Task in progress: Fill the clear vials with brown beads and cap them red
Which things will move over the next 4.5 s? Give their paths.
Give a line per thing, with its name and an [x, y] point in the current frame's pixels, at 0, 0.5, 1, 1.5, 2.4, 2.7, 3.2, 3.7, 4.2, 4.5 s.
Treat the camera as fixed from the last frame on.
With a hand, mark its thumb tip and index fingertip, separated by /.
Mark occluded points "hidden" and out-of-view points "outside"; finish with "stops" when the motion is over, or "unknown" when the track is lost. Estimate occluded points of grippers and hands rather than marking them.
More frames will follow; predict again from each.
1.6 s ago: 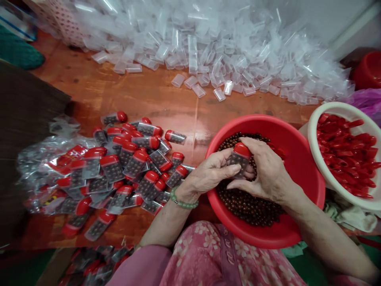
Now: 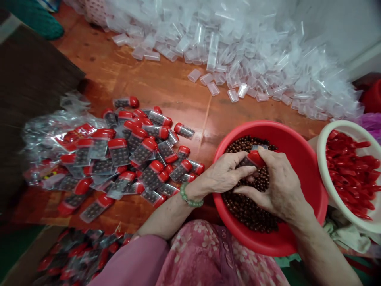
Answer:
bead-filled vial with red cap: [251, 162] [249, 162] [246, 161] [241, 166] [144, 151] [118, 147] stops
clear vial of brown beads: [260, 149] [254, 148] [248, 147] [257, 151] [260, 150] [259, 151] [244, 164] [243, 187] stops
left hand: [262, 170]/[259, 170] [268, 167]/[260, 172] [266, 167]/[260, 172] [260, 164]/[252, 168] [157, 132]/[133, 110] [221, 145]/[225, 133] [236, 158]/[249, 153] [235, 181]/[240, 182] [233, 179]/[239, 181] [236, 184]/[244, 183]
right hand: [239, 180]/[254, 149] [238, 171]/[251, 141] [237, 174]/[248, 145] [235, 179]/[245, 146] [261, 153]/[258, 144] [255, 155]/[255, 145] [237, 163]/[246, 165] [234, 177]/[244, 181] [235, 183]/[243, 184] [239, 185]/[243, 184]

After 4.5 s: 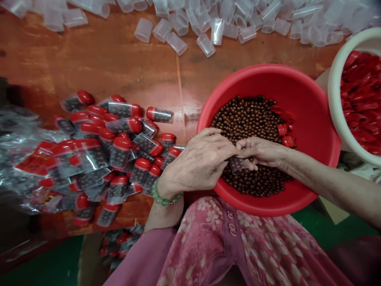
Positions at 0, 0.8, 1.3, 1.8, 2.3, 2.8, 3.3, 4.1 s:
clear vial of brown beads: [238, 164] [245, 142] [244, 140] [248, 144] [246, 141] [247, 140] [249, 149] [247, 151]
red plastic cap: [283, 130] [283, 130] [283, 130] [283, 130] [284, 133] [285, 137] [274, 131] [262, 122]
left hand: [228, 161]/[238, 157] [247, 150]/[253, 144] [256, 149]/[258, 136] [250, 149]/[259, 139] [248, 146]/[255, 141] [248, 147]/[257, 140] [254, 161]/[260, 155] [252, 161]/[259, 155]
right hand: [233, 160]/[240, 157] [258, 137]/[246, 131] [276, 127]/[267, 122] [299, 124]/[293, 126] [282, 132]/[279, 128] [274, 140]/[277, 126] [271, 138]/[272, 125] [266, 126]/[255, 118]

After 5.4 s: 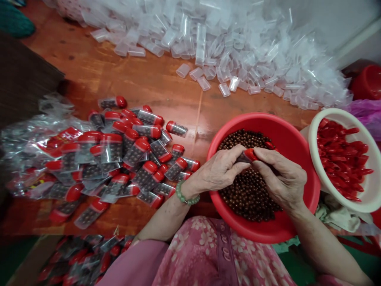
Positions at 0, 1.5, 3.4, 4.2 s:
clear vial of brown beads: [244, 159] [243, 157] [237, 165] [242, 160]
red plastic cap: [251, 154] [248, 153] [241, 150] [246, 152]
left hand: [249, 165]/[243, 166] [251, 158]/[254, 158] [240, 138]/[245, 148] [254, 166]/[255, 140]
right hand: [253, 162]/[251, 151] [251, 164]/[257, 143] [224, 180]/[243, 142] [237, 167]/[244, 144]

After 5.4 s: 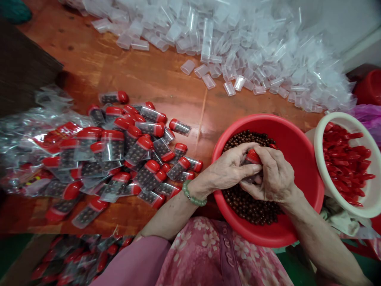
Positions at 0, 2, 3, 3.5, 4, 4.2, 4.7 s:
clear vial of brown beads: [250, 164] [106, 134] [101, 140] stops
red plastic cap: [253, 156] [103, 125] [98, 127] stops
handful of empty clear vials: hidden hidden hidden [233, 84] [237, 79] [241, 79] [260, 64]
left hand: [275, 171]/[271, 151] [135, 124]/[139, 105] [227, 115]/[226, 106] [230, 101]/[212, 67] [239, 89]/[234, 66] [241, 90]/[239, 68] [249, 83]/[261, 42]
right hand: [239, 175]/[254, 146] [273, 146]/[271, 143] [273, 134]/[272, 134] unknown

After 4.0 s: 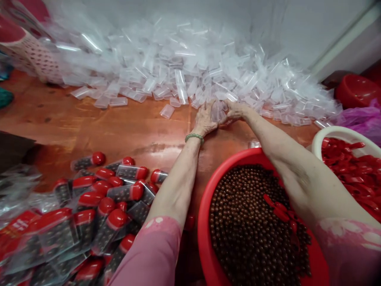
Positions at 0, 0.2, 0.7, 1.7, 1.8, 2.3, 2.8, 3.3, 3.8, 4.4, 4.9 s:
handful of empty clear vials: [219, 112] [222, 111] [235, 104] [267, 178] [267, 179] [263, 181] stops
clear vial of brown beads: hidden hidden hidden hidden hidden hidden [259, 238] [253, 232] [251, 255] [243, 225] [257, 248]
left hand: [223, 119]/[213, 100] [225, 121]/[218, 101] [229, 119]/[230, 84] [247, 179]/[282, 165] [252, 177]/[284, 165] [253, 202]/[274, 164] [243, 218]/[255, 184] [244, 187]/[245, 182] [242, 187]/[250, 180] [247, 185]/[247, 179] [245, 182]/[248, 175]
right hand: [218, 123]/[217, 103] [220, 124]/[218, 103] [234, 120]/[229, 87] [264, 184]/[262, 165] [269, 184]/[271, 161] [287, 219]/[271, 201] [265, 247]/[254, 238] [264, 233]/[254, 231] [253, 279]/[240, 251] [249, 230]/[240, 225] [258, 274]/[246, 243]

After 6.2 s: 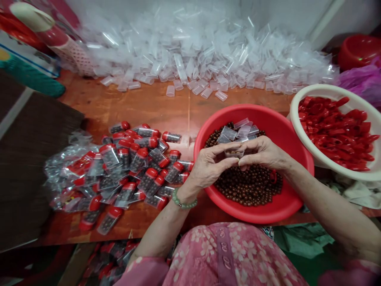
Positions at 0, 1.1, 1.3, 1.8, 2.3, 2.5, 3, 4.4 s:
clear vial of brown beads: [234, 153] [227, 151] [230, 152] [230, 152] [232, 154] [230, 152] [231, 152] [223, 150]
red plastic cap: [262, 155] [262, 155] [262, 155] [262, 155] [262, 155] [262, 155] [262, 152] [235, 154]
left hand: [240, 159]/[241, 145] [235, 159]/[240, 148] [239, 160]/[243, 151] [241, 162]/[241, 148] [240, 162]/[244, 152] [239, 160]/[243, 152] [238, 157]/[242, 152] [234, 155]/[233, 150]
right hand: [235, 165]/[235, 163] [241, 165]/[240, 170] [263, 148]/[259, 151] [260, 167]/[262, 166] [256, 167]/[258, 170] [269, 153]/[268, 157] [265, 156]/[265, 155] [238, 159]/[237, 156]

